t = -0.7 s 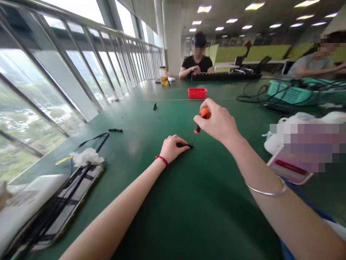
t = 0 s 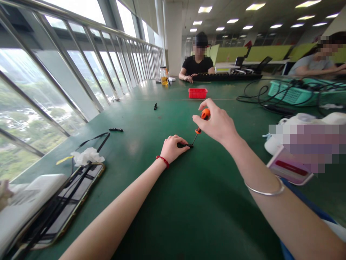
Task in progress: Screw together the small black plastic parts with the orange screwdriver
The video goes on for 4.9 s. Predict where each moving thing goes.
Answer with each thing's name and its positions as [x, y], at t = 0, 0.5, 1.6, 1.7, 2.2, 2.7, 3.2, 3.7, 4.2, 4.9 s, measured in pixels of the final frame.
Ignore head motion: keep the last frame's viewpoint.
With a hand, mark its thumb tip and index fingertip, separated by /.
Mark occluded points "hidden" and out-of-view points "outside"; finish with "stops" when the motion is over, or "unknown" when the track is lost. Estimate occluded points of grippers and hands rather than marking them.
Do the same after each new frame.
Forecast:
right hand: [193, 117]/[199, 114] [195, 111]/[201, 118] [195, 114]/[200, 120] [196, 119]/[199, 114] [193, 115]/[200, 122] [195, 118]/[199, 118] [200, 119]/[202, 116] [197, 118]/[200, 120] [196, 118]/[200, 115] [193, 117]/[200, 116]

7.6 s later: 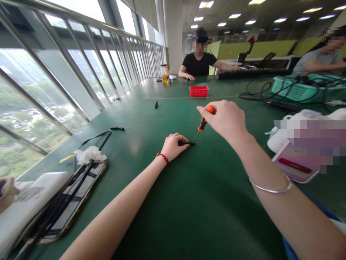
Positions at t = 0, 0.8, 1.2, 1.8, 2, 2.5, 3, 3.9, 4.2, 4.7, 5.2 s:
orange and black screwdriver: [203, 124] [203, 125] [202, 126] [197, 127] [196, 127] [196, 127] [196, 128] [196, 125] stops
right hand: [200, 109]/[205, 118] [200, 112]/[204, 111] [199, 114]/[203, 109] [196, 117]/[198, 124] [195, 118]/[197, 124] [194, 115]/[196, 124] [193, 116]/[196, 125] [195, 116]/[195, 112] [192, 113]/[195, 115] [191, 116]/[193, 112] [190, 110]/[197, 116]

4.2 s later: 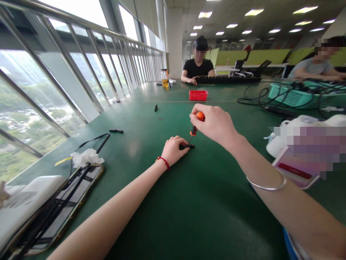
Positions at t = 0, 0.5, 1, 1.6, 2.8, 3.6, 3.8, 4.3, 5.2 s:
right hand: [192, 116]/[195, 119] [191, 120]/[193, 116] [191, 113]/[197, 120] [190, 118]/[194, 118] [188, 125]/[191, 119] [191, 122]/[195, 119] [188, 118]/[194, 118] stops

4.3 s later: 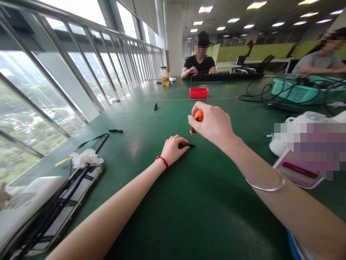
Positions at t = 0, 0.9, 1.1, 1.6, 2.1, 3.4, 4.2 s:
orange and black screwdriver: [195, 128] [195, 128] [194, 128] [191, 125] [194, 128] [201, 126] [202, 124]
right hand: [190, 117]/[195, 116] [189, 116]/[194, 119] [187, 118]/[194, 108] [184, 119]/[192, 110] [185, 118]/[192, 119] [198, 113]/[202, 120] [200, 109]/[202, 115]

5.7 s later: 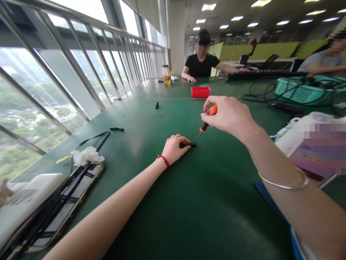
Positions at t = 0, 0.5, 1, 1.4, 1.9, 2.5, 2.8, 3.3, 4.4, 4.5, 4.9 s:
orange and black screwdriver: [205, 125] [205, 127] [203, 125] [205, 127] [203, 126] [203, 124] [202, 125] [202, 125] [199, 136] [200, 137] [198, 142]
right hand: [203, 117]/[206, 113] [204, 118]/[206, 115] [194, 112]/[204, 120] [199, 113]/[202, 113] [200, 119]/[200, 110] [199, 109]/[205, 119] [196, 114]/[204, 119] [198, 117]/[201, 110] [196, 145]/[195, 143] [197, 145]/[196, 143] [197, 149]/[194, 148]

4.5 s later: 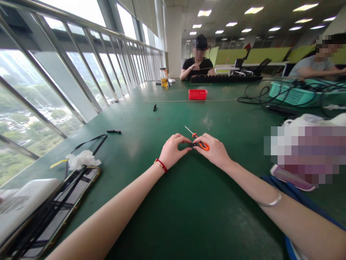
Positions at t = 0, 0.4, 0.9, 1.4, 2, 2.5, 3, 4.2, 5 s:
left hand: [190, 148]/[191, 145] [192, 151]/[193, 151] [191, 150]/[194, 150] [192, 150]/[194, 150] [192, 149]/[193, 151] [192, 149]/[193, 150] [191, 151]/[192, 151] [192, 150]/[190, 153] [189, 147]/[190, 146]

